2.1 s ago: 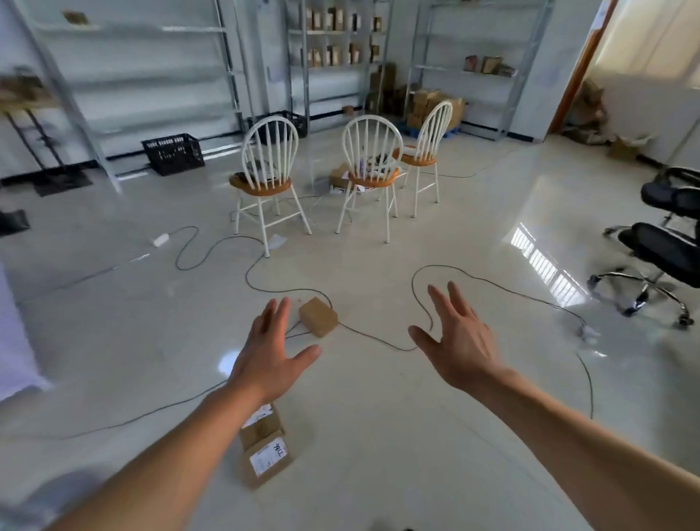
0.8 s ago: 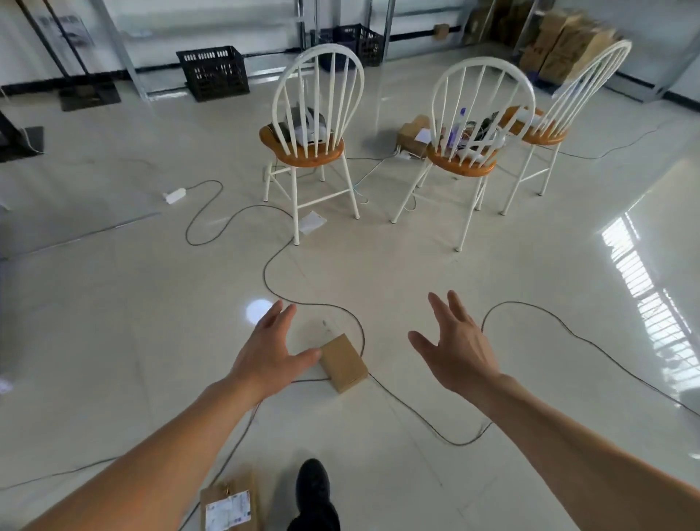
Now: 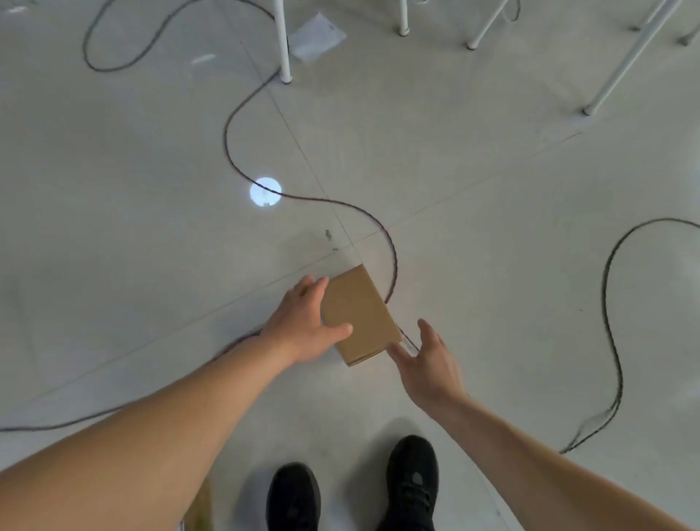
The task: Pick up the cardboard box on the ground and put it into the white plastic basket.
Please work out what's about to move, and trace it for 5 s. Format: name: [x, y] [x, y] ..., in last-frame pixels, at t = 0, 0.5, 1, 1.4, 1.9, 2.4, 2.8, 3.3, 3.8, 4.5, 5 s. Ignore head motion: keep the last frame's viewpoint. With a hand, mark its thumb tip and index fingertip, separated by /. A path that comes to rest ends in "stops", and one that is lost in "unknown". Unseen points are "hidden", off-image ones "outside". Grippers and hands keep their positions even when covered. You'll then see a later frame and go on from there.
small cardboard box with white and blue label: [359, 314] [356, 328] [351, 371] [338, 376] [229, 267] hidden hidden hidden hidden hidden hidden
left hand: [351, 324]/[323, 273] [349, 303]/[322, 286] [316, 352]/[320, 373] [296, 354]/[300, 363] outside/[65, 225] unknown
right hand: [392, 339]/[422, 315] [383, 327]/[387, 330] [391, 363]/[384, 378] [363, 351]/[361, 357] [278, 65]/[314, 189] unknown

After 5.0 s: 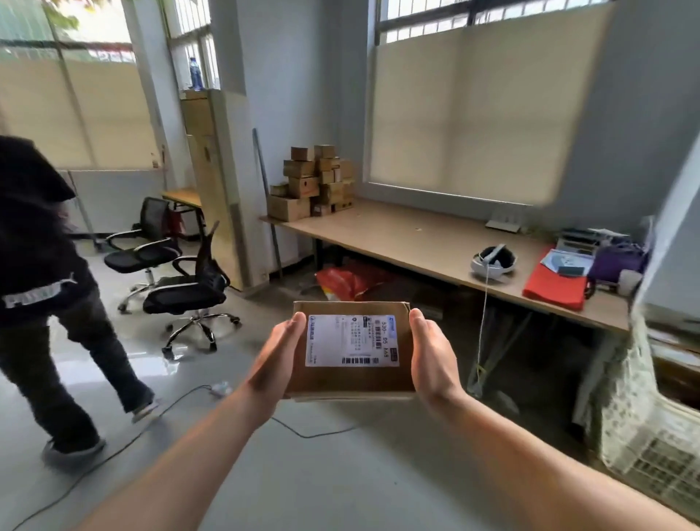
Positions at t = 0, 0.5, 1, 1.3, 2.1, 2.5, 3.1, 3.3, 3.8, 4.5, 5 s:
small cardboard box with white and blue label: [351, 349] [476, 329] [588, 338] [675, 346] outside outside outside [697, 368] [692, 371] outside outside
left hand: [306, 308]/[317, 321] [431, 287]/[446, 308] [548, 283]/[557, 309] [639, 288]/[639, 314] outside outside [698, 325]/[697, 336] [690, 326]/[675, 334] [691, 333]/[658, 337] [693, 360]/[667, 354] outside
right hand: [417, 308]/[399, 327] [541, 292]/[521, 315] [681, 306]/[652, 327] outside outside outside outside outside outside outside outside

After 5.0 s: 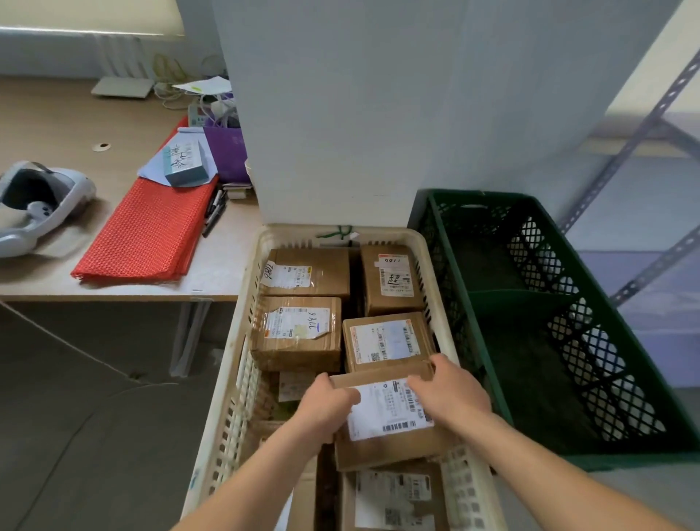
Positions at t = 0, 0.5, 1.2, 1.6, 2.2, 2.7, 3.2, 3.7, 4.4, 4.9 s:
small cardboard box with white and blue label: [392, 416] [392, 410] [394, 402] [393, 398] [393, 401] [388, 406] [388, 406] hidden hidden hidden
left hand: [354, 395]/[341, 383] [370, 397]/[371, 369] [363, 418]/[366, 368] [365, 420]/[363, 367] [365, 427]/[348, 367] [356, 398]/[314, 350] [228, 415]/[168, 357] outside unknown
right hand: [408, 372]/[418, 367] [393, 400]/[399, 372] [399, 441]/[376, 354] [397, 436]/[373, 352] [395, 441]/[374, 356] [354, 399]/[359, 331] [218, 434]/[238, 320] outside unknown

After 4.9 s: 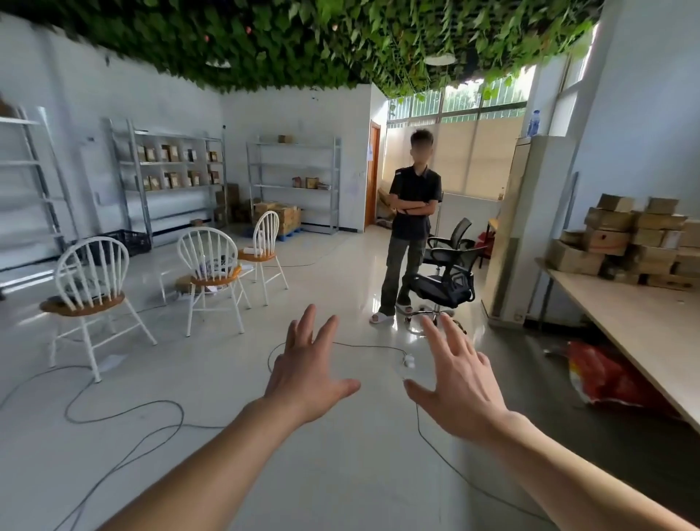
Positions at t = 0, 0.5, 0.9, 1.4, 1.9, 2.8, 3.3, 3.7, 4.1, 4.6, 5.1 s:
left hand: [358, 377]/[335, 308] [197, 396]/[173, 322] [102, 423]/[67, 351] [45, 459]/outside [0, 508]/outside outside outside outside outside [14, 433]/outside [15, 512]/outside
right hand: [401, 376]/[424, 308] [241, 387]/[268, 313] [160, 400]/[182, 324] [126, 417]/[144, 342] [105, 442]/[116, 364] [70, 469]/[80, 387] [62, 416]/[69, 356] [59, 394]/[66, 343] [66, 369]/[72, 338] [67, 396]/[72, 371] [68, 474]/[76, 451]

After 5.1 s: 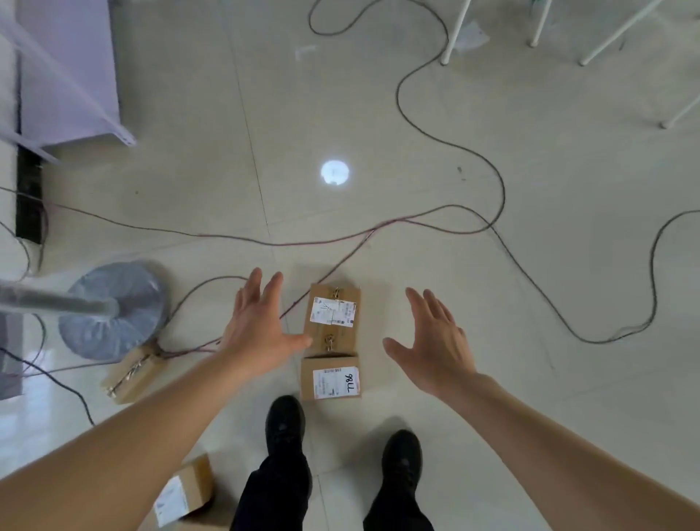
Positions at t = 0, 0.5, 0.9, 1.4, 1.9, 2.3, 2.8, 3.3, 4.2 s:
taped cardboard box with scribbled label: [331, 320] [331, 320] [331, 317] [343, 293] [412, 212] [578, 111] hidden hidden hidden
left hand: [309, 335]/[274, 268] [316, 330]/[289, 295] [327, 324]/[315, 308] [326, 292]/[317, 274] [376, 215]/[354, 189] [536, 17]/outside unknown
right hand: [385, 336]/[410, 283] [349, 333]/[366, 307] [339, 325]/[347, 317] [363, 288]/[370, 274] [460, 204]/[472, 160] outside unknown

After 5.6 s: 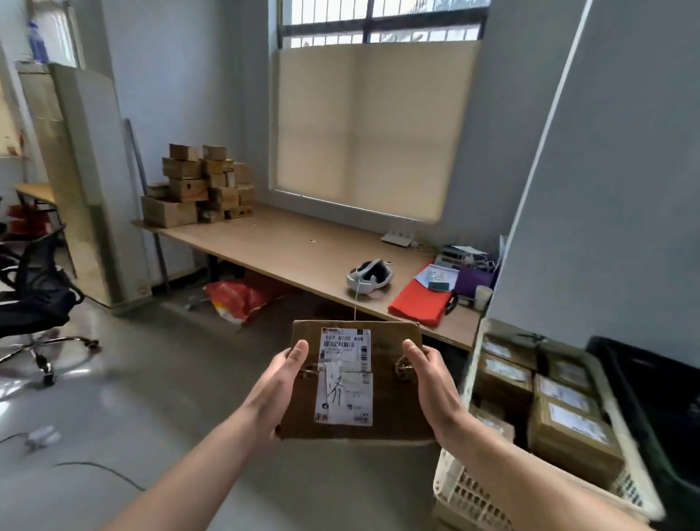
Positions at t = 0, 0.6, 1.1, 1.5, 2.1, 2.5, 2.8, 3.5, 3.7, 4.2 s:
taped cardboard box with scribbled label: [355, 380] [516, 385] [592, 381] [592, 366] [555, 339] [546, 318] [538, 326] [526, 362] [525, 373] [518, 385]
left hand: [306, 339]/[309, 351] [476, 338]/[457, 346] [553, 336]/[526, 348] [555, 331]/[556, 346] [529, 307]/[525, 324] [522, 293]/[520, 304] [514, 300]/[512, 312] [511, 333]/[493, 347] [508, 348]/[479, 351] [488, 377]/[479, 379]
right hand: [407, 339]/[408, 347] [576, 354]/[560, 359] [662, 352]/[633, 361] [653, 339]/[631, 359] [588, 312]/[579, 331] [579, 293]/[561, 310] [563, 300]/[550, 316] [546, 334]/[542, 358] [534, 342]/[533, 358] [510, 359]/[506, 353]

